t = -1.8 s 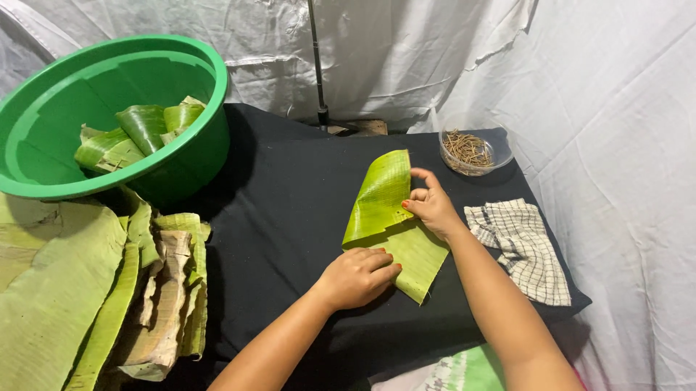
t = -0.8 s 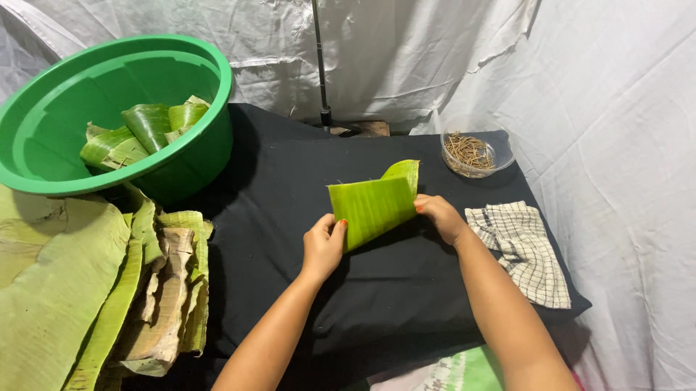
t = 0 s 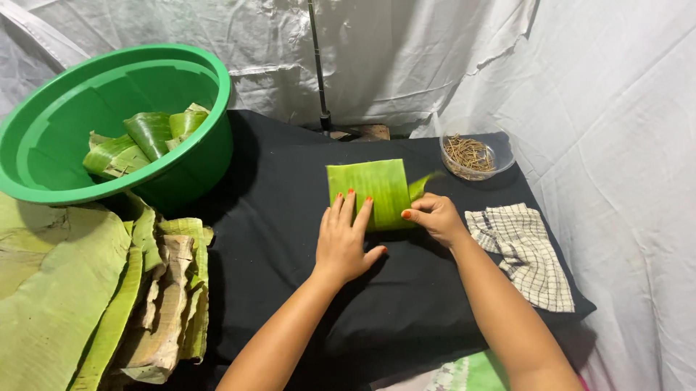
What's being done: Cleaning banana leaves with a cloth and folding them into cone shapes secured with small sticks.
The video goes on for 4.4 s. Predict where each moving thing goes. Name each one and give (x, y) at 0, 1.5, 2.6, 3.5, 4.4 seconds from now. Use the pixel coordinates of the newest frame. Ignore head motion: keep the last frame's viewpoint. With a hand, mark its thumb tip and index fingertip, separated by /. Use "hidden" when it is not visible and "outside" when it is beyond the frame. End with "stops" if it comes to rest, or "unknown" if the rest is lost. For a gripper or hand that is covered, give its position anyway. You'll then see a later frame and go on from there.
light green banana leaf wrapper: (372, 195) (380, 220) (387, 240) (396, 235) (445, 195)
left hand: (381, 248)/(369, 199) (376, 253)/(386, 220) (380, 221)/(371, 186) (402, 229)/(388, 219) (429, 185)/(426, 185)
right hand: (401, 215)/(408, 218) (388, 241)/(398, 185) (389, 229)/(394, 225) (400, 224)/(413, 225) (479, 159)/(478, 156)

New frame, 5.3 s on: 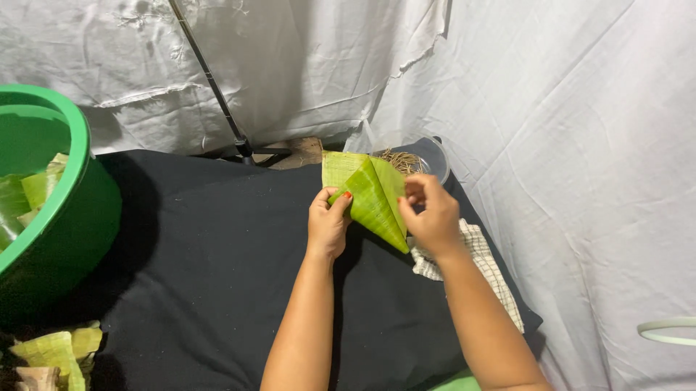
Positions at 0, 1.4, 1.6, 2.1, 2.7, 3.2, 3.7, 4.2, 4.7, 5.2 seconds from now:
light green banana leaf wrapper: (370, 200) (364, 199) (364, 200) (363, 200) (357, 200) (360, 200) (360, 200) (357, 199) (348, 189) (355, 192)
small wooden stick: hidden hidden hidden hidden hidden hidden (409, 174) (363, 191) (353, 197) (360, 190)
right hand: (402, 199)/(406, 182) (405, 177)/(400, 175) (409, 177)/(403, 179) (421, 175)/(412, 171) (419, 191)/(412, 195) (412, 192)/(415, 202) (413, 185)/(405, 170) (364, 191)/(368, 192) (357, 192)/(357, 197) (363, 189)/(367, 184)

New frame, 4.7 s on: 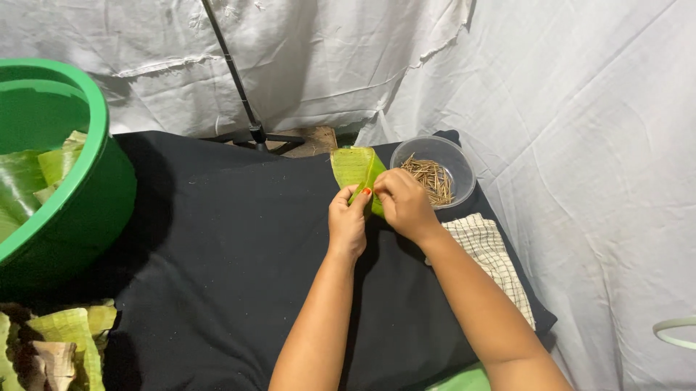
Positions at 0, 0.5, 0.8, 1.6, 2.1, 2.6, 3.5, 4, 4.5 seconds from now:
light green banana leaf wrapper: (368, 182) (374, 186) (373, 184) (374, 183) (383, 181) (401, 172) (70, 53) (68, 115) (60, 130)
small wooden stick: (373, 191) (381, 184) (381, 185) (373, 180) (381, 183) (398, 174) (56, 38) (62, 109) hidden
left hand: (365, 191)/(367, 189) (371, 196)/(373, 190) (371, 194)/(374, 188) (384, 198)/(327, 167) (405, 221)/(387, 180) (381, 198)/(395, 192) (27, 82)/(96, 103) (58, 127)/(41, 104) outside
right hand: (377, 186)/(377, 191) (383, 184)/(388, 179) (384, 186)/(390, 182) (384, 180)/(390, 176) (393, 186)/(411, 138) (413, 179)/(408, 147) outside (69, 74)/(52, 42) (34, 81)/(55, 78)

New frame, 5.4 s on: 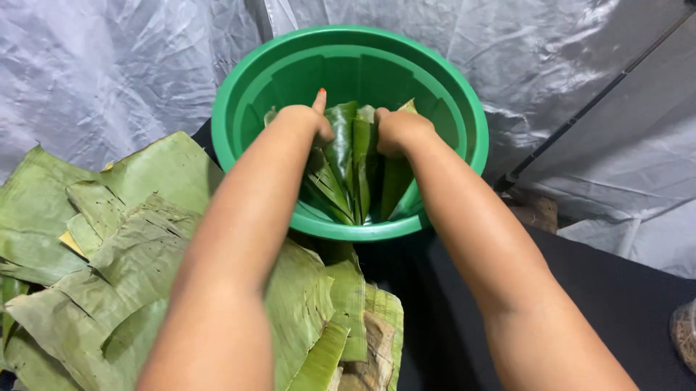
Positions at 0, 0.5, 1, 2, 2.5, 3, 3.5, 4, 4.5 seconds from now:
light green banana leaf wrapper: (396, 168) (395, 174) (404, 178) (431, 54) (409, 103) (406, 109) (405, 107) (432, 120) (432, 120)
banana leaf cone with pale flap: (322, 182) (322, 182) (322, 182) (322, 182) (322, 182) (322, 182) (322, 182) (323, 184) (304, 106)
dark green banana leaf cone: (340, 150) (329, 148) (340, 145) (344, 70) (342, 63) (349, 67) (350, 92) stops
banana leaf cone with square flap: (363, 157) (363, 157) (363, 157) (384, 59) (380, 72) (380, 83) (388, 100) stops
left hand: (323, 146)/(316, 98) (328, 190)/(316, 133) (310, 140)/(314, 96) (316, 68)/(326, 46) (322, 58)/(322, 47) (331, 67)/(339, 30) (307, 114)/(292, 103) (299, 160)/(288, 151) (279, 81)/(278, 72)
right hand: (382, 145)/(382, 118) (397, 151)/(373, 124) (399, 150)/(374, 125) (405, 49)/(404, 53) (387, 82)/(401, 76) (395, 73)/(404, 50) (403, 63)/(409, 39) (443, 66)/(440, 53) (445, 156)/(445, 134)

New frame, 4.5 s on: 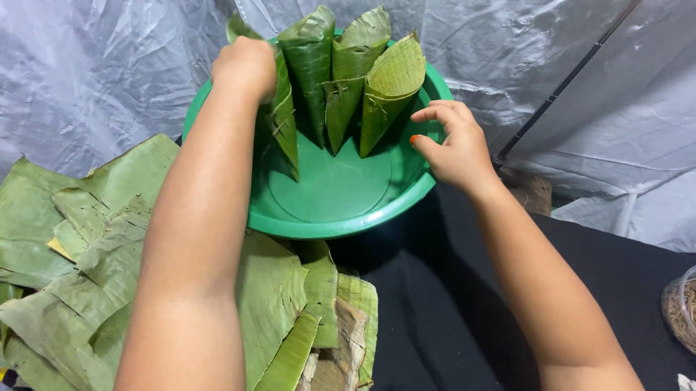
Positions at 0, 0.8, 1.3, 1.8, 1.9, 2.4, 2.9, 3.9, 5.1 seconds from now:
banana leaf cone with pale flap: (276, 103) (265, 67) (278, 98) stops
pale green banana leaf piece: (248, 315) (248, 315) (248, 315) (248, 315) (248, 315) (250, 297) (233, 304) (489, 369) (536, 380)
left hand: (254, 80)/(254, 72) (245, 68)/(249, 61) (222, 105)/(203, 54) (109, 221)/(103, 199) (110, 246)/(108, 224) (160, 316)/(149, 297) (141, 326)/(145, 319) outside/(394, 361) (463, 309)/(463, 290)
right hand: (419, 142)/(418, 121) (428, 141)/(425, 123) (440, 137)/(438, 113) (438, 192)/(448, 162) (397, 235)/(404, 205) (271, 359)/(251, 342) (283, 324)/(288, 282) (585, 367)/(590, 336) outside

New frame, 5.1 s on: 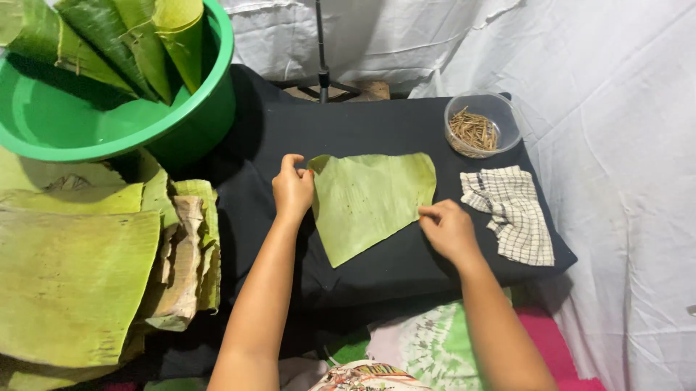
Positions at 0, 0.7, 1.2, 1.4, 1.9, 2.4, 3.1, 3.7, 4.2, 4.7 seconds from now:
pale green banana leaf piece: (368, 201) (381, 208) stops
white checkered cloth: (511, 211) (513, 212) (420, 194) (384, 212) (404, 205) (412, 186) (399, 171) (404, 211) (399, 203) (371, 185)
left hand: (306, 175)/(303, 162) (332, 220)/(334, 212) (340, 227)/(336, 204) (341, 227)/(336, 204) (343, 228)/(332, 202) (344, 228)/(331, 201) (343, 231)/(330, 201) (346, 234)/(329, 202) (349, 238)/(329, 202) (350, 236)/(330, 199)
right hand: (425, 221)/(420, 211) (508, 208)/(511, 200) (432, 200)/(433, 190) (368, 227)/(366, 202) (394, 211)/(382, 192) (408, 181)/(408, 174) (387, 162)/(379, 151) (389, 213)/(386, 191) (395, 191)/(392, 181) (362, 178)/(357, 159)

